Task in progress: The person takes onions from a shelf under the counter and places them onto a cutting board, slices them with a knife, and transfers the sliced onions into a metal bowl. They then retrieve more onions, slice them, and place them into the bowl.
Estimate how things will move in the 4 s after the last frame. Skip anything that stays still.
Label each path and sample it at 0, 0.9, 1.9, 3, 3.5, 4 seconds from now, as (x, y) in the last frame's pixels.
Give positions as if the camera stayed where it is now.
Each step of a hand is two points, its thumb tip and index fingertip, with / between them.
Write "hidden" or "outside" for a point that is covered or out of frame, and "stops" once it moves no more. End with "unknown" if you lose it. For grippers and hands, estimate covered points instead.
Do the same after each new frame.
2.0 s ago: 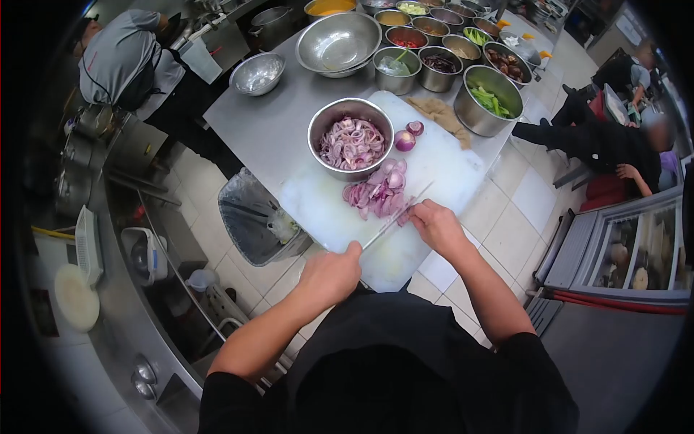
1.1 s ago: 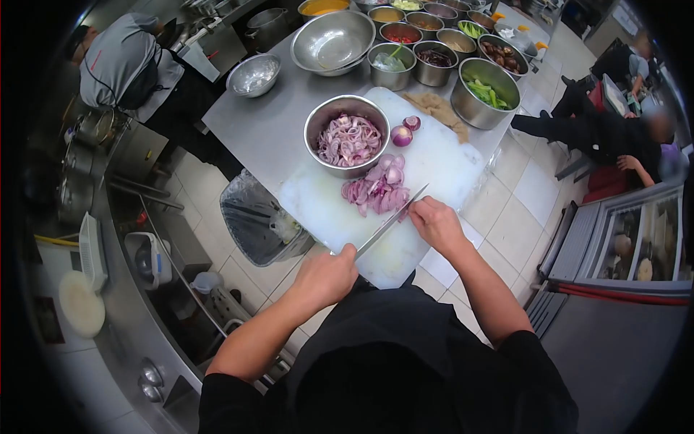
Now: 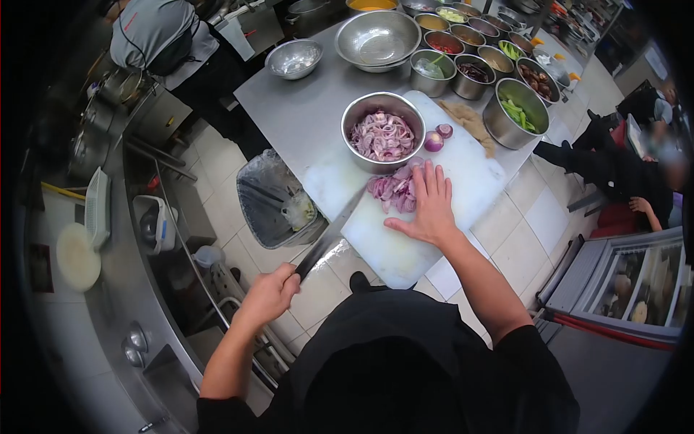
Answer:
yellow-handled knife: (327, 239) (374, 246) (319, 251) (363, 230) (384, 255) (343, 223)
pile of onion slices: (396, 190) (414, 183) (378, 128) stops
left hand: (300, 278)/(299, 274) (365, 257)/(368, 262) (300, 286)/(308, 290) (343, 267)/(340, 269) (377, 257)/(373, 264) (326, 250)/(324, 261)
right hand: (389, 223)/(417, 169) (405, 193)/(412, 182) (431, 143)/(432, 142) (400, 235)/(423, 181) (411, 202)/(418, 190) (379, 115)/(381, 111)

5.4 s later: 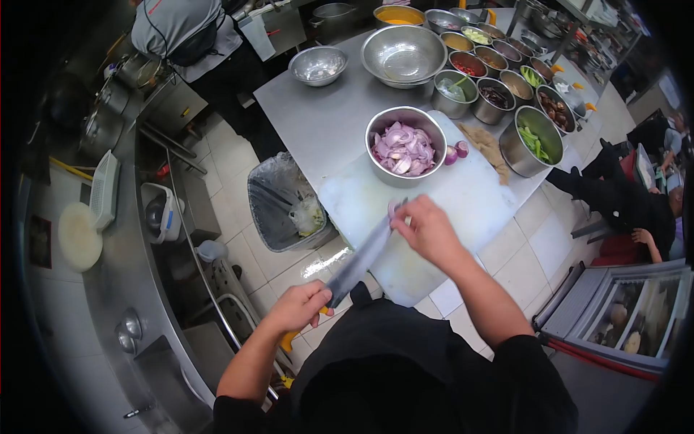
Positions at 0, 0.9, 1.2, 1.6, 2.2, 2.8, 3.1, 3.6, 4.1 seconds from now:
yellow-handled knife: (356, 267) (419, 222) stops
small shallow steel bowl: (318, 66) (318, 66) (309, 72) (178, 230) (209, 384) (201, 376) (201, 376) (201, 376) hidden
chrome faucet handle: hidden hidden hidden (132, 420) (132, 420) (147, 414) (159, 411) hidden hidden
left hand: (328, 292)/(328, 303) (321, 130)/(311, 107) (309, 99)/(305, 95) (193, 254)/(192, 257) (212, 384)/(220, 389) (158, 407)/(153, 407) (161, 414)/(163, 413) (161, 416)/(162, 411) (240, 340)/(239, 329)
right hand: (395, 224)/(400, 218) (478, 229)/(491, 217) (458, 246)/(475, 238) (455, 237)/(477, 239) (355, 322)/(376, 309) (222, 296)/(233, 294) (215, 303)/(224, 298) (302, 325)/(317, 324) (457, 253)/(464, 250)

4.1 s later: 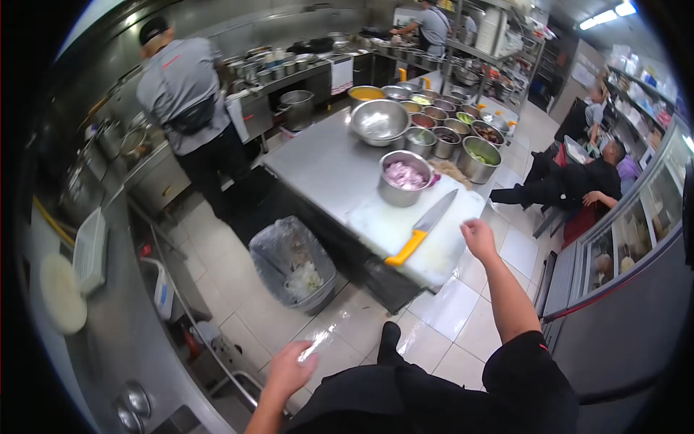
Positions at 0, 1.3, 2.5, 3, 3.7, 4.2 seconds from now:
yellow-handled knife: (425, 224) (399, 231) (406, 234) (407, 234) (405, 233) (397, 231)
small peeled red onion: (437, 177) (434, 228) (429, 222) stops
left hand: (312, 358)/(307, 347) (379, 250)/(375, 245) (385, 250)/(381, 246) (384, 248)/(381, 245) (385, 247)/(380, 246) (381, 243)/(376, 245)
right hand: (461, 229)/(464, 228) (434, 235)/(435, 224) (431, 227)/(433, 222) (430, 227)/(434, 223) (431, 229)/(430, 225) (431, 225)/(431, 220)

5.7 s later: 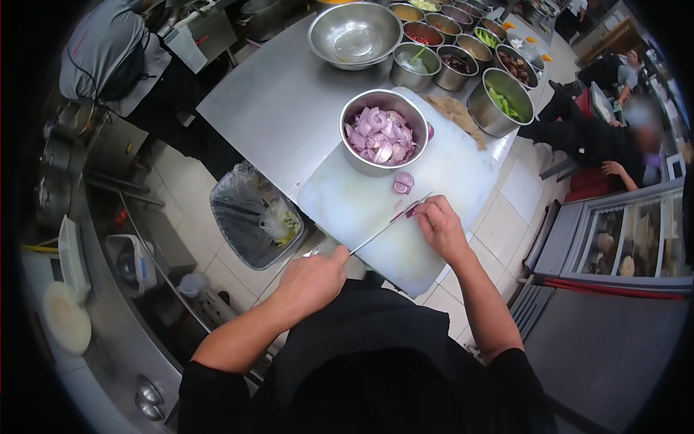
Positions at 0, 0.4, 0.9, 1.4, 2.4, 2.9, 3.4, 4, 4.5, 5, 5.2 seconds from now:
yellow-handled knife: (375, 235) (378, 234) (375, 218) (372, 226) (381, 225) (389, 230) (391, 231) (395, 229) (400, 228) (397, 233) (395, 221)
peeled red onion: (429, 131) (429, 131) (429, 131) (435, 140) (419, 212) (420, 214) (419, 214) (418, 223) (418, 222) (424, 218) (417, 224)
left hand: (338, 269)/(337, 259) (342, 265)/(338, 257) (344, 248)/(336, 241) (343, 256)/(334, 251) (357, 251)/(348, 246) (357, 260)/(350, 252) (360, 262)/(350, 253) (362, 262)/(354, 256) (363, 262)/(356, 252) (362, 261)/(355, 251) (361, 248)/(354, 239)
right hand: (420, 215)/(419, 211) (421, 216)/(420, 213) (424, 209)/(423, 203) (427, 148)/(437, 134) (419, 218)/(420, 206) (420, 221)/(425, 209) (420, 221)/(426, 210) (423, 227)/(420, 219) (422, 227)/(422, 222) stops

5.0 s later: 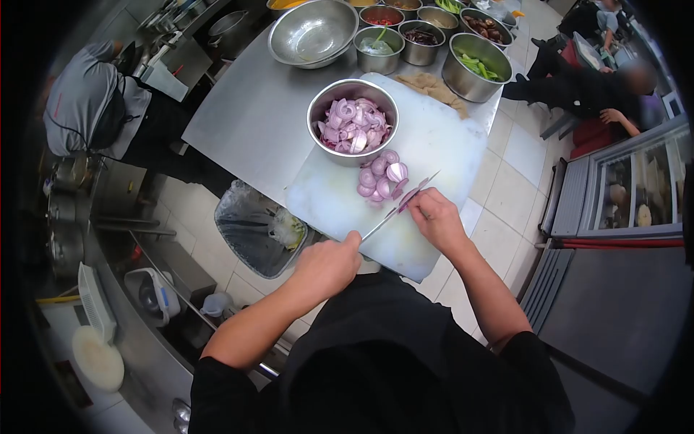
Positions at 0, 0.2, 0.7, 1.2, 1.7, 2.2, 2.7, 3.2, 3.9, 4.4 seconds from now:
yellow-handled knife: (386, 219) (382, 207) (384, 235) (370, 208) (373, 215) (380, 211) (382, 210) (378, 199) (388, 213) (386, 212)
red onion half: (397, 171) (397, 171) (397, 167) (393, 200) (399, 206) (397, 206) (397, 205) (398, 208) (399, 211) (400, 213)
left hand: (355, 253)/(347, 244) (352, 240)/(345, 233) (358, 259)/(354, 255) (344, 248)/(337, 242) (342, 257)/(338, 250) (349, 250)/(341, 242) (350, 249)/(343, 241) (351, 231)/(340, 229) (356, 253)/(348, 246) (356, 250)/(347, 243)
right hand: (413, 207)/(414, 206) (413, 205)/(414, 203) (391, 174)/(405, 161) (404, 211)/(410, 197) (408, 214)/(405, 202) (405, 211)/(404, 204) (406, 209)/(406, 203) (403, 211)/(405, 207) (405, 213)/(406, 208) (406, 213)/(410, 209)

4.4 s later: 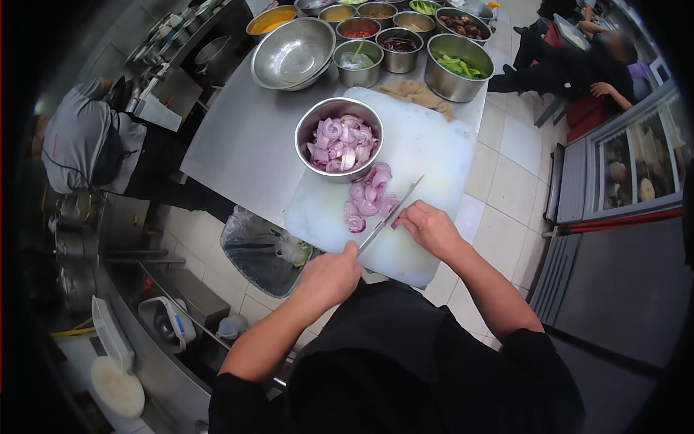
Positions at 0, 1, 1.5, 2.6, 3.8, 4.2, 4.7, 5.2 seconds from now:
yellow-handled knife: (382, 225) (382, 226) (337, 242) (335, 257) (309, 279) (316, 267) (332, 271) (359, 264)
pile of onion slices: (370, 196) (370, 196) (367, 189) (359, 199) (332, 142) (342, 141) stops
left hand: (356, 265)/(346, 259) (359, 257)/(350, 252) (328, 271)/(312, 250) (325, 278)/(332, 280) (300, 313)/(309, 311) (305, 290)/(313, 289) (314, 296)/(318, 299) (341, 286)/(345, 288)
right hand: (402, 223)/(405, 219) (402, 222)/(404, 218) (359, 259)/(351, 218) (353, 212)/(361, 193) (323, 117)/(327, 108) (392, 155)/(397, 154) (389, 201)/(391, 192) (395, 222)/(396, 211)

